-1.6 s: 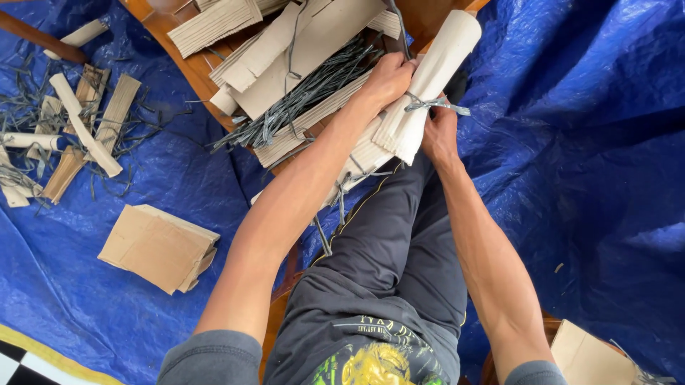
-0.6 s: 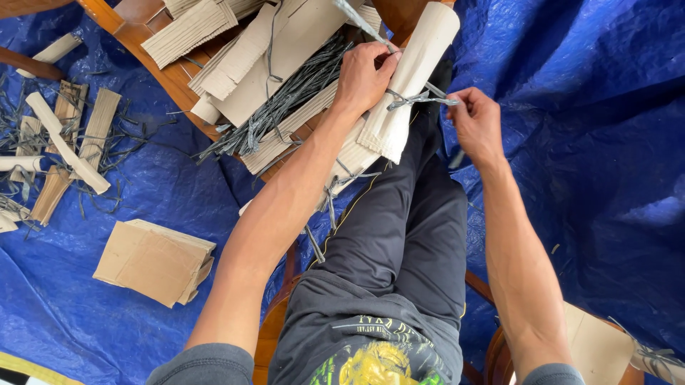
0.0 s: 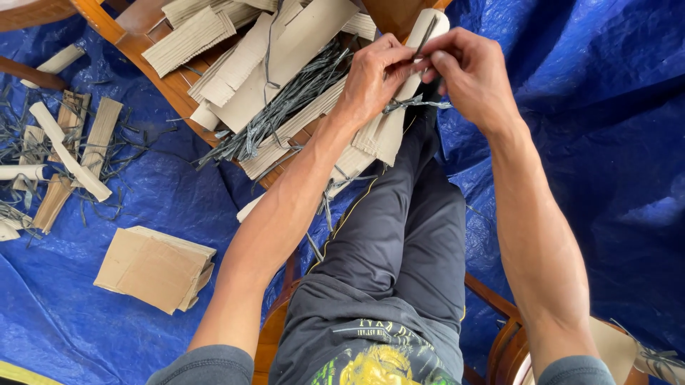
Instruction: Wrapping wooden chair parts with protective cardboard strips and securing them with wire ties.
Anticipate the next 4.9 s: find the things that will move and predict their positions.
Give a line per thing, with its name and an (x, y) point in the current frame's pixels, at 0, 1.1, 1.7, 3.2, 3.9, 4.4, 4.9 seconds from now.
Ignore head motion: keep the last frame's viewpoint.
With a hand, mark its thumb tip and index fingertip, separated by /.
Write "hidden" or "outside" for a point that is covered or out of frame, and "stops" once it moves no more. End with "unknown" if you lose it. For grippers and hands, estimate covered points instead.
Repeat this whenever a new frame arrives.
gray plastic tie: (418, 52) (409, 37) (405, 41) (418, 75) (421, 76) (419, 82) (413, 86)
left hand: (417, 64)/(415, 53) (413, 44)/(391, 49) (420, 48)/(402, 52) (410, 47)/(402, 74) (402, 38)/(406, 41) (385, 47)/(386, 53) (397, 51)/(396, 56)
right hand: (437, 52)/(425, 49) (426, 56)/(427, 61) (411, 60)/(414, 60) (423, 73)/(421, 62) (432, 84)/(428, 91) (437, 91)/(431, 94) (429, 72)/(426, 82)

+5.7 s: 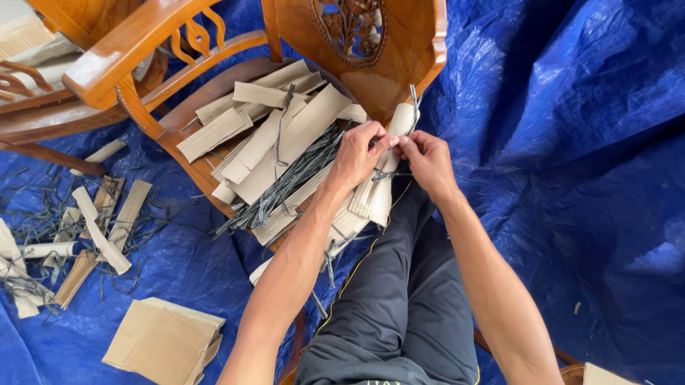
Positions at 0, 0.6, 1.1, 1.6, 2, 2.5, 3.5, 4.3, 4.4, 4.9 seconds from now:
gray plastic tie: (405, 133) (403, 140) (396, 157) (399, 156) (400, 156) (401, 152) (400, 152) (406, 144) stops
left hand: (395, 140)/(382, 141) (392, 151)/(400, 132) (397, 150)/(391, 133) (393, 139)/(401, 132) (396, 145)/(396, 141) (390, 139)/(385, 133) (392, 133)/(384, 132) (389, 126)/(385, 124) (376, 124)/(372, 120) (282, 161)/(287, 159)
right hand: (401, 138)/(396, 145) (399, 149)/(401, 151) (405, 154)/(404, 141) (403, 150)/(409, 144) (404, 151)/(407, 145) (411, 158)/(411, 156) (407, 174)/(403, 179) (376, 238)/(374, 242) stops

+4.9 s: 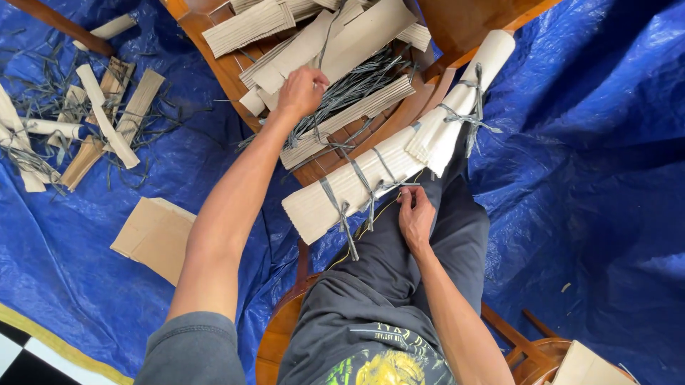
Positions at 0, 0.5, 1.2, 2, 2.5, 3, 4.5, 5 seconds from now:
gray plastic tie: hidden hidden (400, 39) (520, 125) (437, 150) (435, 150) (453, 103) (463, 64)
left hand: (320, 86)/(325, 85) (337, 99)/(334, 96) (395, 20)/(392, 21) (491, 150)/(489, 110) (443, 150)/(442, 98) (443, 151)/(441, 94) (442, 92)/(443, 102) (461, 46)/(443, 13)
right hand: (406, 187)/(404, 193) (407, 189)/(406, 192) (479, 181)/(464, 185) (502, 177)/(487, 177) (422, 196)/(413, 195) (422, 197)/(414, 197) (459, 105)/(450, 111) (494, 99)/(486, 107)

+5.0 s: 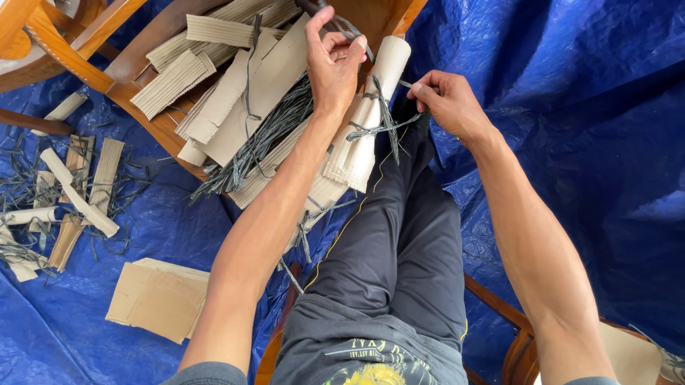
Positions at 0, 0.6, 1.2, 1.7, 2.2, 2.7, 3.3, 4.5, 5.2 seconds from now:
gray plastic tie: (371, 59) (384, 57) (383, 51) (390, 44) (406, 40) (395, 69) (391, 59) (389, 69) (387, 72)
left hand: (363, 41)/(335, 13) (393, 66)/(389, 58) (376, 45)/(372, 42) (394, 51)/(387, 50) (376, 50)/(392, 33) (387, 56)/(387, 48) (385, 48)/(373, 27) (369, 46)/(371, 45) (381, 44)/(392, 28)
right hand: (414, 87)/(410, 96) (390, 38)/(397, 50) (402, 59)/(404, 63) (389, 60)/(391, 60) (393, 58)/(386, 64) (404, 75)/(398, 59) (405, 67)/(407, 64) (416, 54)/(412, 59) (399, 57)/(397, 64)

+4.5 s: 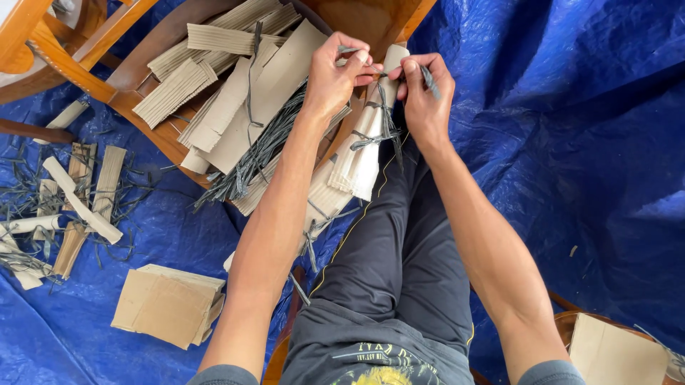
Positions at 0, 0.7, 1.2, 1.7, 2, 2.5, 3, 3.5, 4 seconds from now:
gray plastic tie: (385, 74) (384, 77) (388, 64) (390, 70) (396, 68) (399, 83) (396, 85) (417, 63) (417, 63)
left hand: (364, 50)/(365, 48) (376, 48)/(387, 32) (389, 70)/(386, 53) (388, 60)/(396, 51) (389, 66)/(391, 59) (377, 60)/(374, 59) (377, 56)/(377, 54) (295, 72)/(298, 69) (323, 114)/(325, 105)
right hand: (411, 57)/(408, 63) (394, 60)/(392, 68) (396, 73)/(401, 66) (397, 67)/(404, 62) (398, 69)/(407, 65) (405, 84)/(410, 86) (410, 143)/(405, 147) (375, 206)/(375, 209) (373, 203)/(376, 209)

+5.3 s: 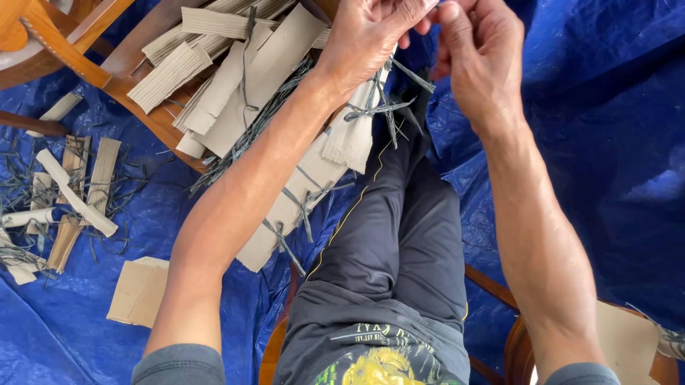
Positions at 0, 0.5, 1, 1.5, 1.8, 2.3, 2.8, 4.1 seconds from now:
gray plastic tie: (437, 4) (449, 141) (427, 146) (346, 116) (343, 110) (334, 117) (300, 99) (417, 148)
left hand: (422, 1)/(431, 1) (362, 71)/(365, 84) (367, 80)/(372, 79) (348, 110)/(348, 125) (343, 110)/(352, 115) (340, 130)/(341, 125) (326, 116)/(327, 108) (338, 41)/(340, 70)
right hand: (447, 4)/(438, 19) (410, 87)/(406, 95) (401, 96)/(399, 103) (371, 138)/(367, 136) (362, 138)/(363, 148) (360, 147)/(359, 138) (380, 141)/(377, 146) (414, 120)/(404, 115)

